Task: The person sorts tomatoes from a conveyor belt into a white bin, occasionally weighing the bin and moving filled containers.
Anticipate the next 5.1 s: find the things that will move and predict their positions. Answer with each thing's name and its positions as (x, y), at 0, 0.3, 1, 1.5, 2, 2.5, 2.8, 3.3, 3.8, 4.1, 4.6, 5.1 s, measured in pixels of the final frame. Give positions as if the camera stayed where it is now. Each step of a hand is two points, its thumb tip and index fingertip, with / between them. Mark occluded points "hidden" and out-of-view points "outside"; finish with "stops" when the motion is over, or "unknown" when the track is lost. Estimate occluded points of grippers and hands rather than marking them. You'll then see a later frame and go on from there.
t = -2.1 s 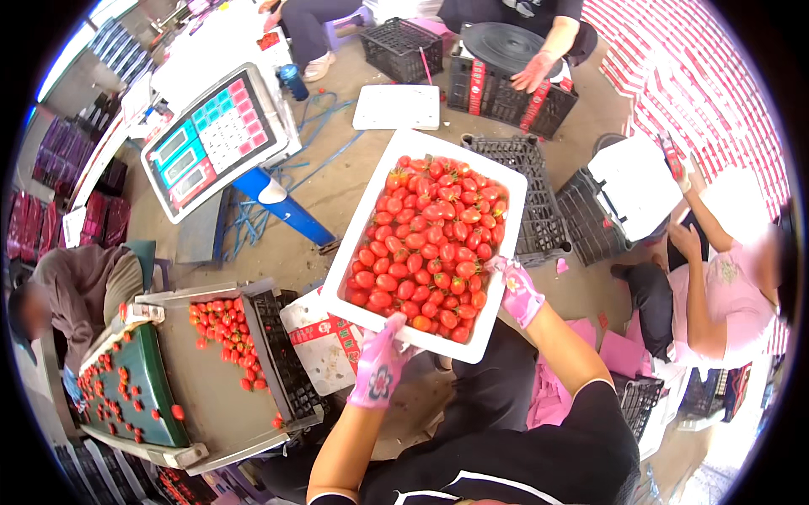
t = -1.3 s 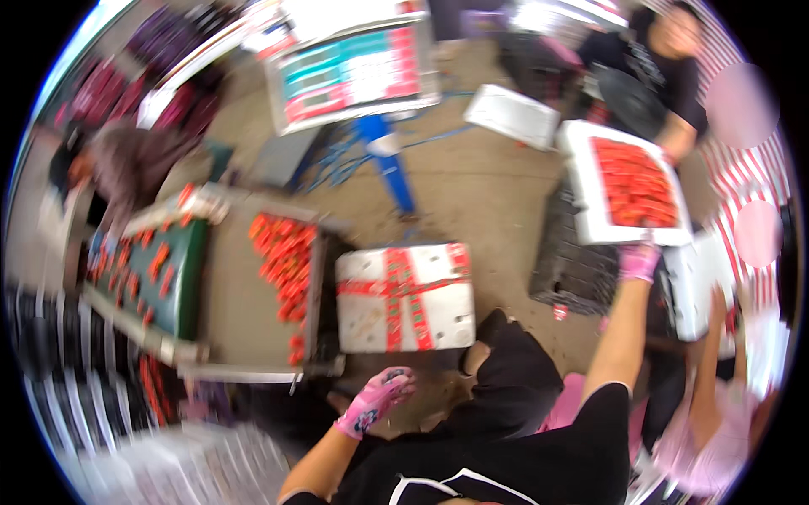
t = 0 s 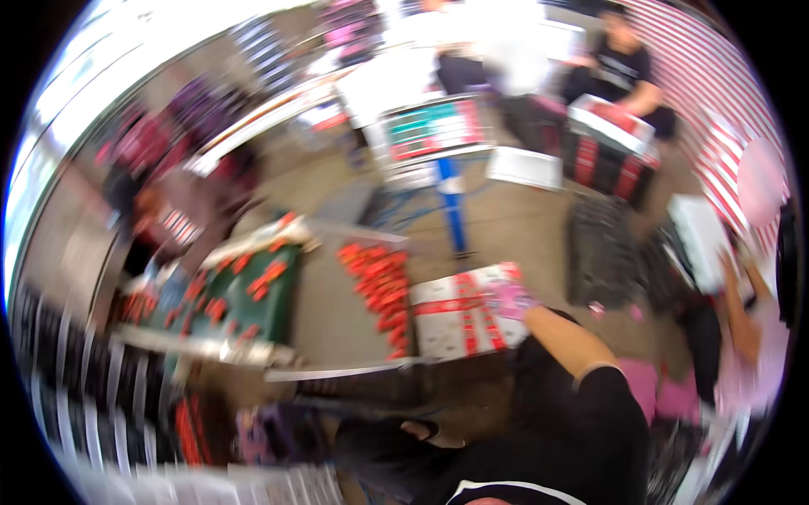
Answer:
white foam box with pink liner: hidden hidden (504, 267) (511, 300) (474, 320) (478, 319) (477, 315) (475, 318) (472, 318) (469, 317) stops
metal chute gate with lever: (411, 303) (411, 303) (411, 303) (411, 303) (411, 303) (411, 303) (411, 303) (411, 303) (411, 303) (427, 311) stops
right hand: (491, 303)/(484, 290) (504, 300)/(502, 294) (572, 286)/(565, 273) (551, 295)/(550, 282) (506, 312)/(505, 305) (507, 314)/(508, 303) (503, 315)/(506, 306) (502, 321)/(503, 312) (496, 320)/(500, 310) (492, 321)/(496, 311) (489, 323)/(494, 313) (488, 326)/(491, 318)

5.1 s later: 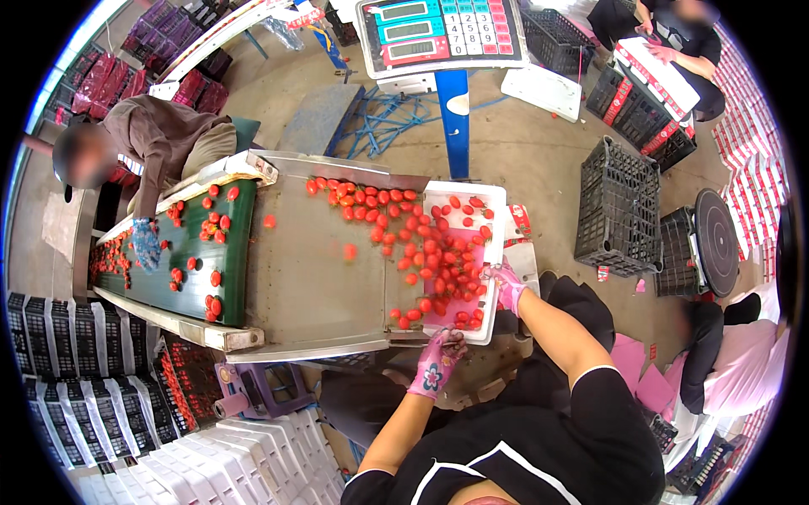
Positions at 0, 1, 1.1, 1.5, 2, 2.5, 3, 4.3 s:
white foam box with pink liner: (453, 261) (450, 260) (455, 259) (457, 258) (458, 260) (455, 260) (455, 260) (471, 258)
metal chute gate with lever: (406, 258) (400, 258) (406, 257) (402, 258) (400, 259) stops
left hand: (446, 332)/(452, 327) (433, 344)/(440, 338) (437, 343)/(446, 336) (441, 340)/(447, 336) (441, 340)/(447, 342) (445, 342)/(450, 342) (377, 366)/(388, 357) (446, 375)/(440, 363)
right hand: (482, 273)/(485, 262) (483, 269)/(485, 253) (488, 266)/(491, 255) (491, 267)/(494, 255) (494, 267)/(497, 255) (490, 267)/(493, 256) (498, 265)/(501, 254) (450, 306)/(444, 282)

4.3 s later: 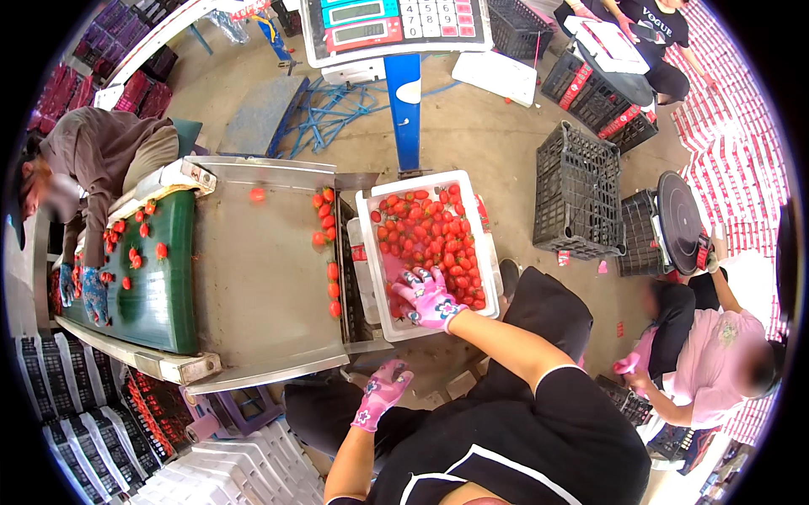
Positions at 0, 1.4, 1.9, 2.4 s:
small red tomato: hidden (414, 254) (407, 380) hidden
left hand: (411, 377)/(403, 364) (415, 376)/(405, 365) (392, 367)/(409, 366) (378, 374)/(388, 370)
right hand: (407, 306)/(398, 281) (418, 269)/(419, 255) (415, 364)/(413, 350) (451, 297)/(444, 281)

